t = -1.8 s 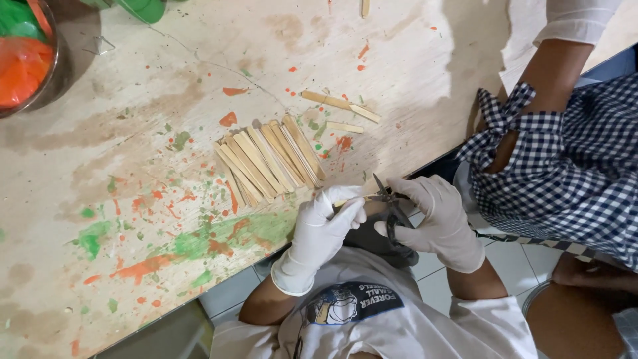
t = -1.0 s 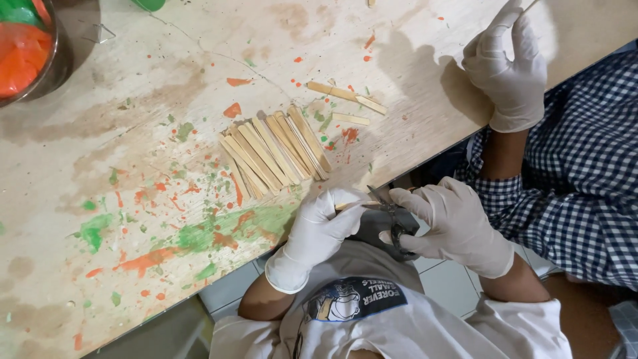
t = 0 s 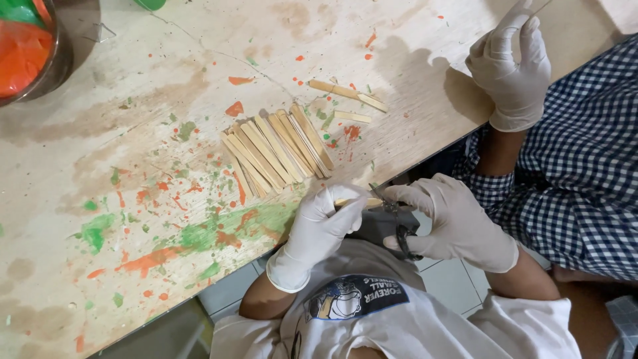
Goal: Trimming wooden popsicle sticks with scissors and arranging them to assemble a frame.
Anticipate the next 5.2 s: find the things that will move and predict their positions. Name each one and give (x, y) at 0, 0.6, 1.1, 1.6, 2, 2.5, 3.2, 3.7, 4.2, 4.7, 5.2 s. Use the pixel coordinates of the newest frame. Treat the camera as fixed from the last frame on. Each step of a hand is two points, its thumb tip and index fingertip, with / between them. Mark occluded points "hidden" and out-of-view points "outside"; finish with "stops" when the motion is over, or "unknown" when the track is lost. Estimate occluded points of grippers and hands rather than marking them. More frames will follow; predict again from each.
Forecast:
black-handled scissors: (395, 214) (390, 208) (395, 187) (394, 198) (401, 212) (413, 200) (421, 172) (415, 172) (392, 212) (384, 210) (382, 209)
short wooden stick piece: (359, 202) (356, 197) (353, 219) (279, 241) hidden hidden hidden hidden hidden hidden hidden
short wooden stick piece: (353, 117) (353, 117) (353, 117) (353, 117) (353, 117) (353, 117) (354, 114) (318, 146) (374, 194) stops
left hand: (365, 198)/(366, 202) (359, 196)/(361, 189) (352, 220)/(352, 209) (281, 247)/(279, 239) (287, 268)/(264, 236) (332, 193)/(345, 186) (332, 102)/(333, 93) (334, 157)/(329, 142) (370, 204)/(362, 196) (372, 208)/(368, 202) (370, 212)/(366, 209)
right hand: (381, 247)/(386, 196) (381, 238)/(387, 195) (374, 209)/(385, 165) (374, 214)/(378, 192) (386, 229)/(391, 193) (397, 215)/(402, 183) (403, 186)/(408, 156) (393, 188)/(401, 153) (372, 233)/(379, 200) (366, 228)/(370, 195) (359, 230)/(368, 210)

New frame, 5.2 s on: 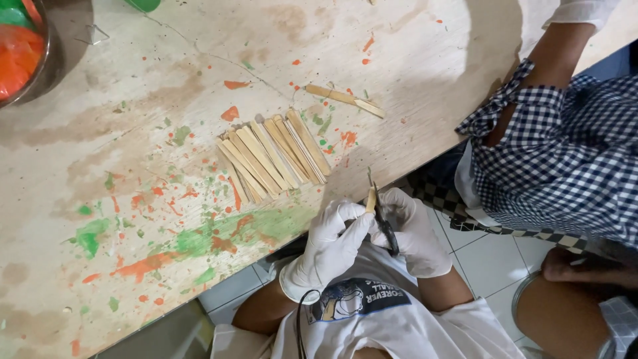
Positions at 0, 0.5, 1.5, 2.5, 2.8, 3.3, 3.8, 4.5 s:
black-handled scissors: (381, 213) (381, 214) (405, 196) (412, 191) (413, 184) (411, 198) (382, 219) (379, 217)
right hand: (357, 235)/(367, 214) (366, 227)/(373, 212) (407, 220)/(381, 177) (376, 200)/(398, 167) (380, 196)/(398, 160) (388, 221)/(390, 173) (353, 239)/(361, 225) (346, 229)/(355, 219)

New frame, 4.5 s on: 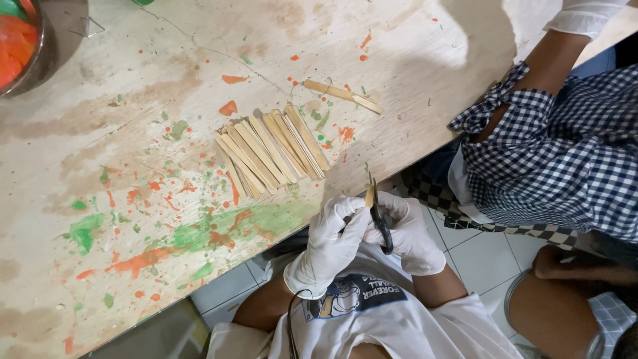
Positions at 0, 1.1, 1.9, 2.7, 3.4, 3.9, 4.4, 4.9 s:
black-handled scissors: (378, 211) (384, 204) (402, 195) (419, 184) (449, 163) (455, 165) (456, 167) (461, 170)
short wooden stick piece: (369, 197) (376, 198) (377, 191) (368, 191) (358, 91) (354, 94) hidden hidden
short wooden stick piece: (366, 104) (366, 104) (366, 104) (366, 104) (366, 104) (366, 104) (369, 101) (389, 48)
left hand: (366, 208)/(360, 204) (372, 206)/(369, 203) (371, 202)/(365, 193) (381, 199)/(372, 187) (369, 96)/(364, 88) (363, 99)/(359, 90) (363, 102)/(359, 95) (378, 46)/(372, 44)
right hand: (345, 223)/(353, 214) (349, 229)/(362, 213) (387, 217)/(389, 173) (389, 191)/(404, 156) (424, 173)/(433, 149) (435, 173)/(443, 149) (433, 177)/(442, 153) (440, 178)/(444, 154)

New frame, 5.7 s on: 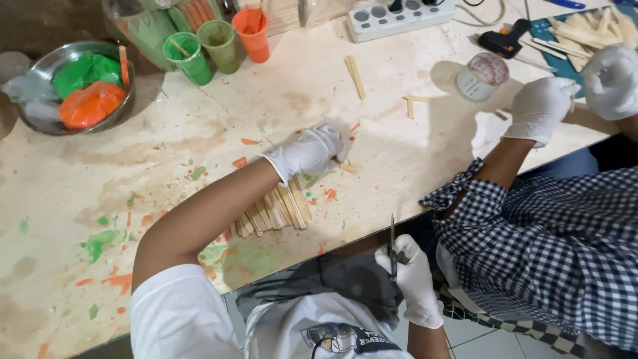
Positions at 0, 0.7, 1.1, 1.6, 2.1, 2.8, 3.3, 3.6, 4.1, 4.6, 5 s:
black-handled scissors: (393, 249) (376, 259) (369, 245) (353, 212) (355, 225) (363, 258) (364, 246) (359, 247) (353, 252) (356, 265) (357, 266)
full-length wooden popsicle stick: (343, 166) (343, 217) (213, 274) (298, 218) (287, 215) (352, 234) (346, 232) (345, 239) (340, 243) (337, 250) (339, 253)
left hand: (338, 165)/(331, 156) (347, 176)/(347, 172) (268, 200)/(269, 187) (321, 235)/(321, 191) (304, 209)/(305, 213) (350, 236)/(346, 231) (342, 242)/(344, 240) (342, 257)/(345, 252) (339, 260)/(345, 258) (332, 255)/(318, 257) (342, 265)/(329, 271)
right hand: (377, 257)/(393, 257) (354, 268)/(367, 275) (337, 253)/(347, 229) (323, 223)/(325, 220) (331, 236)/(327, 221) (347, 275)/(355, 248) (347, 260)/(360, 236) (344, 255)/(357, 237) (331, 261)/(347, 246) (343, 283)/(349, 250) (341, 283)/(356, 262)

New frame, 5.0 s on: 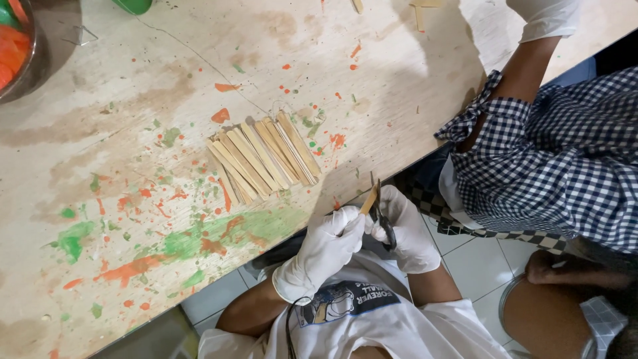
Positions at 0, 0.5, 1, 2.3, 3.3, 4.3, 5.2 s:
left hand: (367, 214)/(355, 224) (377, 214)/(371, 221) (365, 217)/(363, 217) (352, 205)/(352, 203) (361, 208)/(357, 222) (357, 203)/(356, 208) (357, 207)/(359, 212)
right hand: (366, 232)/(376, 207) (371, 231)/(374, 206) (369, 228)/(373, 200) (365, 233)/(368, 194) (352, 229)/(362, 202) (358, 233)/(361, 191) (351, 226)/(348, 178)

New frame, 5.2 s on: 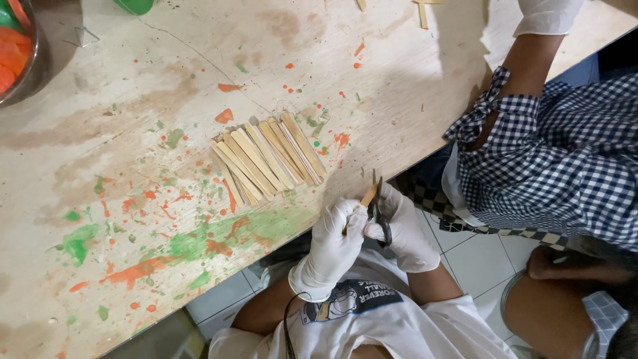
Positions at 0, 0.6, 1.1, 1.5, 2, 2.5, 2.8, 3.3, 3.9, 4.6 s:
left hand: (358, 207)/(360, 212) (362, 210)/(367, 220) (355, 204)/(355, 209) (362, 207)/(361, 212) (353, 210)/(355, 205) (353, 209)/(356, 205) (360, 198)/(357, 202) (361, 204)/(357, 203) (359, 205)/(359, 206) (353, 206)/(352, 201)
right hand: (352, 226)/(349, 179) (355, 238)/(351, 183) (407, 252)/(380, 181) (384, 252)/(374, 179) (386, 225)/(378, 193) (383, 226)/(379, 193) (369, 228)/(376, 193) (369, 226)/(374, 194) (367, 224)/(367, 194) (371, 228)/(367, 189)

